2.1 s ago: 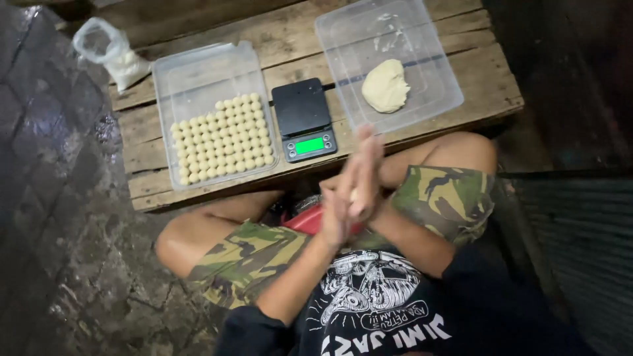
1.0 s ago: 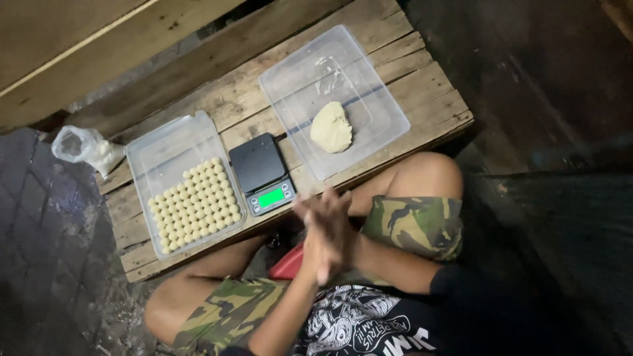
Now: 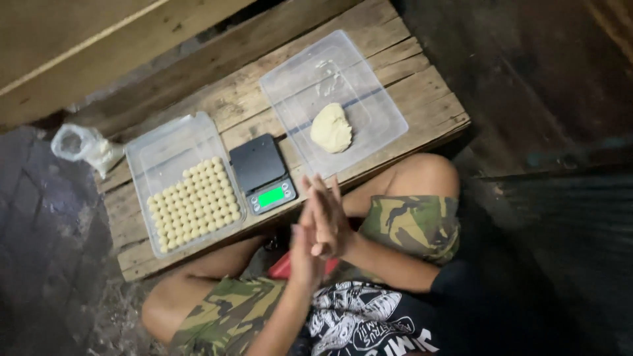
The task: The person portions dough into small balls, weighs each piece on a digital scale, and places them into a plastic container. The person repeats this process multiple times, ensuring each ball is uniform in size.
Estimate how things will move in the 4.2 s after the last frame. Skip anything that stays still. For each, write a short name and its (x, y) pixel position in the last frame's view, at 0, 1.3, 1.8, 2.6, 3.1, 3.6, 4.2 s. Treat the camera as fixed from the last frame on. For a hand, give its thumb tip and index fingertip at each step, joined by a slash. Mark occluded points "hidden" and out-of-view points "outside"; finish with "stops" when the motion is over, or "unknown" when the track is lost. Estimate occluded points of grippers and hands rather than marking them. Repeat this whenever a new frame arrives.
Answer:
small dough ball: hidden hidden (274, 240) (242, 184) (189, 189) (151, 186) hidden
left hand: (285, 238)/(298, 193) (263, 281)/(249, 242) (267, 231)/(273, 225) (249, 183)/(244, 178) (171, 188)/(185, 175) (155, 183)/(152, 183) (168, 187)/(173, 175)
right hand: (312, 269)/(304, 199) (263, 242)/(262, 219) (295, 224)/(300, 183) (297, 202)/(302, 176) (294, 202)/(299, 178) (288, 204)/(289, 183) (286, 204)/(286, 186)

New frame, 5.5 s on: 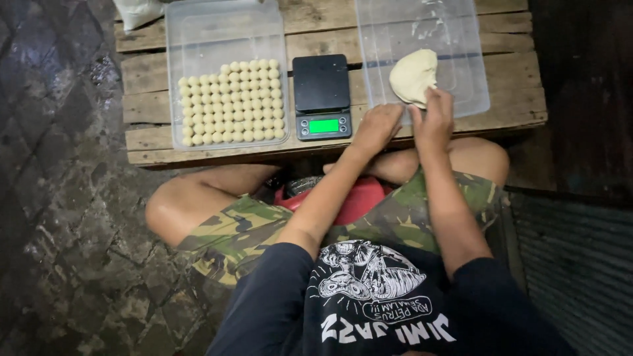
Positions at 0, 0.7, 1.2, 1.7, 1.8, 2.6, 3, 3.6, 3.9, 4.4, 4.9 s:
small dough ball: hidden (447, 108) (378, 137) (321, 120) (306, 103) (317, 79) stops
tiny pinch of dough: hidden hidden hidden hidden hidden hidden hidden hidden (444, 100) (339, 86) (323, 67)
left hand: (400, 126)/(402, 111) (412, 123)/(421, 93) (379, 136)/(385, 126) (321, 122)/(324, 116) (307, 103)/(312, 97) (313, 106)/(314, 101) (274, 136)/(279, 134) (281, 135)/(284, 135) (285, 135)/(287, 135) (220, 181)/(228, 166) (204, 205)/(217, 188)
right hand: (412, 105)/(429, 89) (447, 106)/(449, 104) (395, 145)/(395, 123) (384, 142)/(401, 120) (392, 140)/(409, 119) (410, 119)/(429, 105) (418, 112)/(426, 108) (427, 106)/(428, 107) (448, 107)/(443, 105) (345, 81)/(342, 85) (325, 69)/(335, 74)

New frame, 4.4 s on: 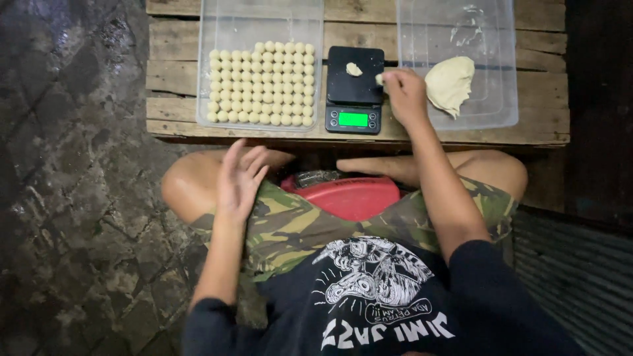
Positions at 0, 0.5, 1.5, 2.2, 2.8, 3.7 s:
small dough ball: (354, 69) (354, 69) (354, 69) (354, 69) (357, 55) hidden
tiny pinch of dough: (380, 79) (367, 57) hidden hidden hidden hidden
left hand: (249, 159)/(257, 145) (229, 182)/(244, 166) (278, 156)/(276, 152) (252, 174)/(267, 164) (260, 172)/(277, 163) (364, 171)/(382, 141)
right hand: (388, 74)/(382, 78) (369, 59)/(378, 66) (411, 126)/(411, 123) (373, 70)/(370, 54) (355, 61)/(356, 44) (353, 189)/(385, 134)

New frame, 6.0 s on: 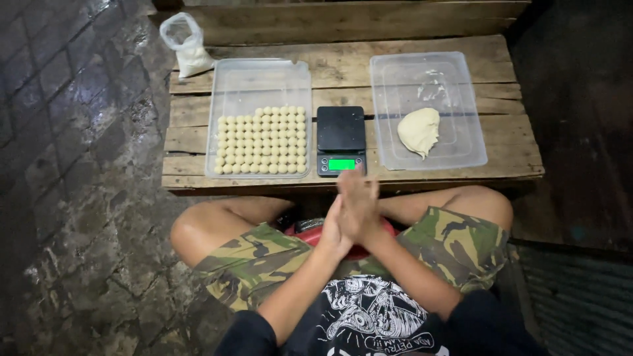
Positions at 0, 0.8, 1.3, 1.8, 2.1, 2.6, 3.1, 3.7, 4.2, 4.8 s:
small dough ball: hidden (232, 108) (240, 110) (247, 112) stops
small dough ball: hidden hidden hidden hidden hidden hidden hidden (441, 151) (377, 189) (349, 143)
left hand: (344, 197)/(353, 192) (238, 103)/(235, 112) (247, 101)/(243, 114) (269, 113)/(263, 95) (391, 195)/(388, 188) (415, 166)/(408, 166) (416, 167)/(409, 165) (414, 168)/(407, 164) (375, 190)/(378, 186) (346, 146)/(348, 144)
right hand: (336, 197)/(349, 175) (379, 176)/(388, 156) (377, 171)/(385, 153) (400, 162)/(413, 147) (416, 158)/(428, 143) (430, 153)/(427, 148) (427, 151)/(426, 148) (449, 155)/(446, 147) (396, 192)/(396, 170) (410, 180)/(427, 162)

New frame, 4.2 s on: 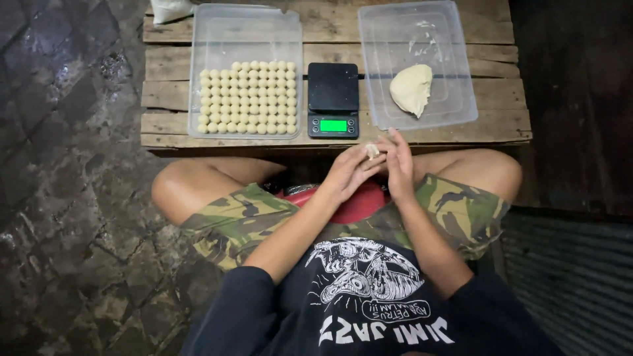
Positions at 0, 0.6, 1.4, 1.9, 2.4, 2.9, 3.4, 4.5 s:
small dough ball: (372, 150) (344, 102) (327, 88) stops
tiny pinch of dough: hidden hidden hidden hidden (427, 116) (374, 102) hidden hidden
left hand: (370, 151)/(373, 148) (341, 105)/(343, 103) (319, 131)/(322, 127) (316, 132)/(320, 129) (316, 131)/(320, 128) (314, 128)/(318, 127) (310, 130)/(315, 123) (303, 117)/(302, 102)
right hand: (392, 152)/(392, 131) (406, 141)/(423, 123) (409, 124)/(427, 109) (424, 114)/(427, 112) (431, 118)/(429, 116) (384, 102)/(378, 101) (333, 78)/(344, 84) (432, 123)/(445, 113)

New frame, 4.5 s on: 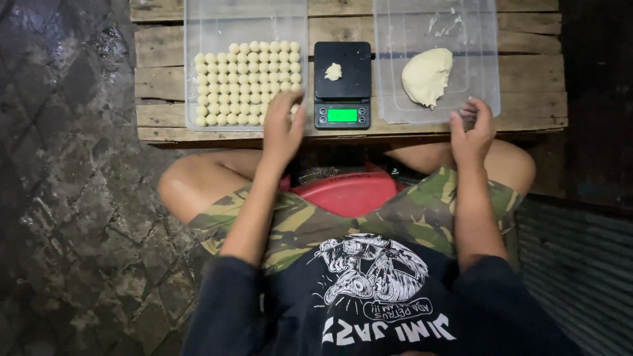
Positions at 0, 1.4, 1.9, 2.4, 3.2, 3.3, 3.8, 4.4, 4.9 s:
small dough ball: (333, 72) (382, 193) hidden hidden hidden hidden hidden (338, 155) (212, 39)
left hand: (307, 109)/(306, 93) (368, 169)/(413, 128) (380, 167)/(403, 135) (367, 217)/(364, 159) (381, 156)/(380, 126) (379, 150)/(379, 122) (369, 152)/(370, 133) (331, 150)/(339, 143) (216, 34)/(212, 40)
right hand: (452, 112)/(469, 101) (438, 182)/(426, 128) (376, 269)/(371, 187) (361, 172)/(386, 135) (362, 153)/(379, 134) (370, 162)/(391, 141) (351, 210)/(355, 164) (374, 175)/(396, 127) (372, 149)/(390, 121)

